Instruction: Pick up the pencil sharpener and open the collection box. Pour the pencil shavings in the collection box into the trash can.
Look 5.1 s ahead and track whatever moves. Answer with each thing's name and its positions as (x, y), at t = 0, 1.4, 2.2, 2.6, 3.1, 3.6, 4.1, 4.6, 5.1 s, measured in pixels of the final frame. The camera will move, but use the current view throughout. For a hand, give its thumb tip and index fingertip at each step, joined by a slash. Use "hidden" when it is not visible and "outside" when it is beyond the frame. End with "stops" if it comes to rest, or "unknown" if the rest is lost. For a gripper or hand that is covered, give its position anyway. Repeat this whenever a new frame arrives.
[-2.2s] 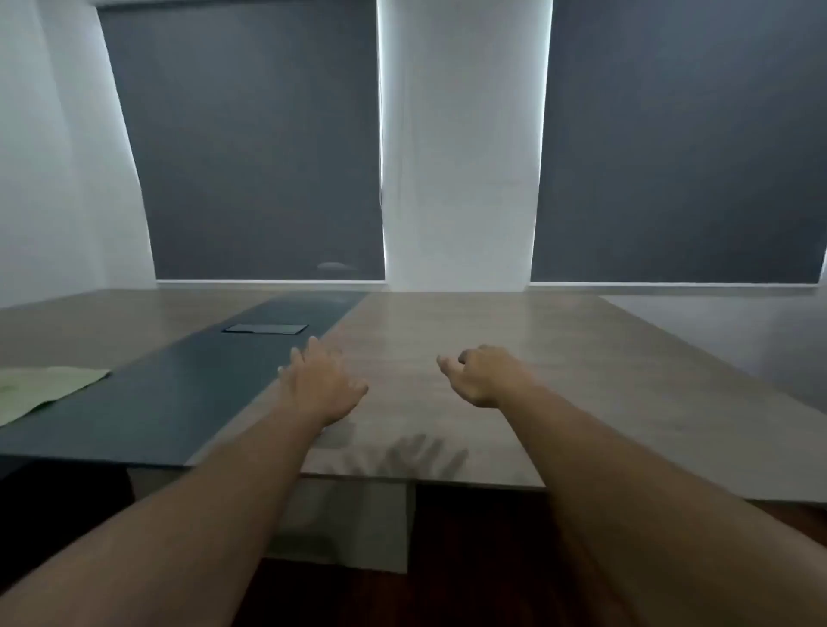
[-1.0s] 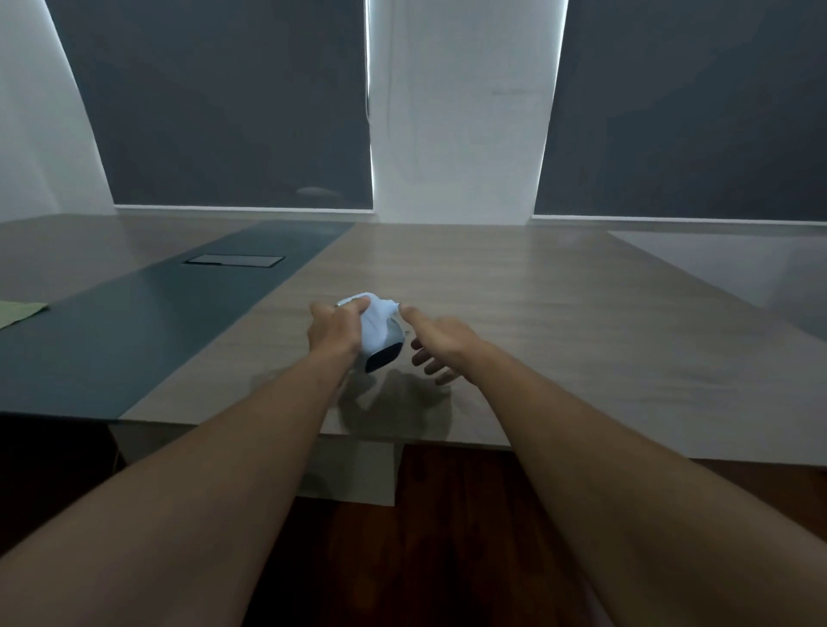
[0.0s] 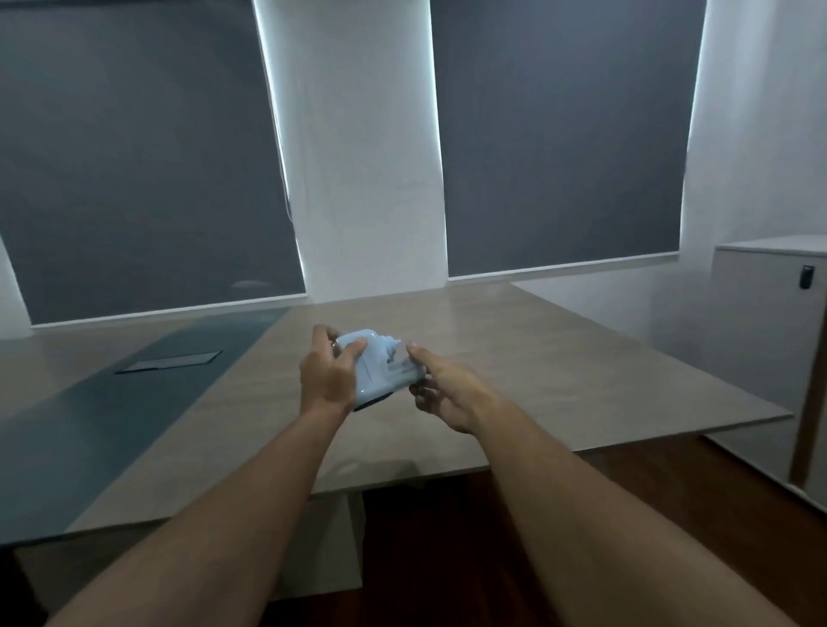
light blue pencil sharpener: (370, 366) (354, 401) stops
small translucent shavings collection box: (404, 370) (551, 373) outside outside outside outside outside outside outside
left hand: (361, 340)/(347, 347) (457, 351)/(429, 344) (736, 563)/(705, 551) outside outside outside outside outside outside
right hand: (403, 349)/(406, 366) (549, 375)/(572, 369) outside outside outside outside outside outside outside

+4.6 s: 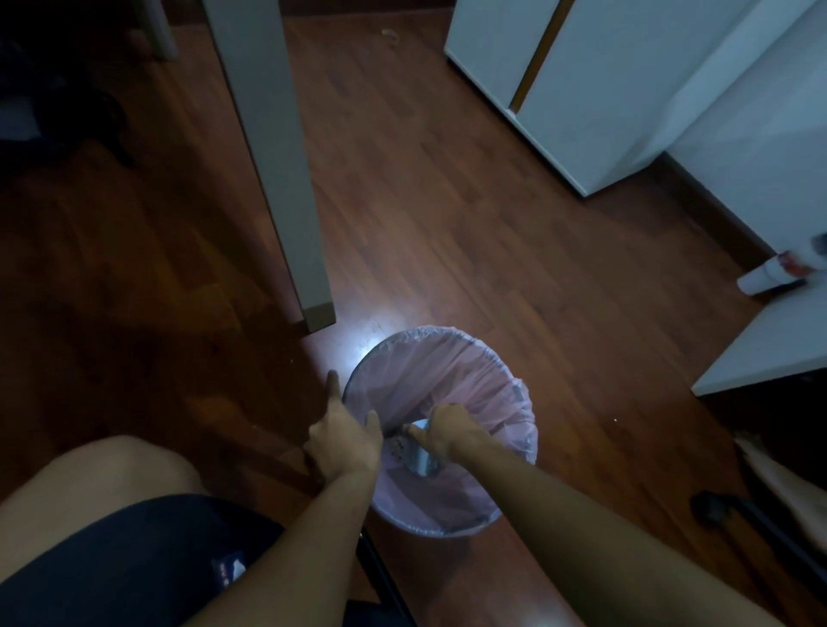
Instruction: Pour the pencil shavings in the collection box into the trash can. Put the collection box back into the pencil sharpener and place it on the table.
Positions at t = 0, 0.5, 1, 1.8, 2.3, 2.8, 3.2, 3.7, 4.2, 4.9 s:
small translucent shavings collection box: (420, 447) (469, 420) (714, 166) hidden hidden hidden hidden hidden hidden hidden
left hand: (374, 412)/(328, 371) (411, 359)/(372, 341) outside unknown
right hand: (407, 424)/(436, 430) (443, 385)/(470, 388) outside/(724, 137) unknown

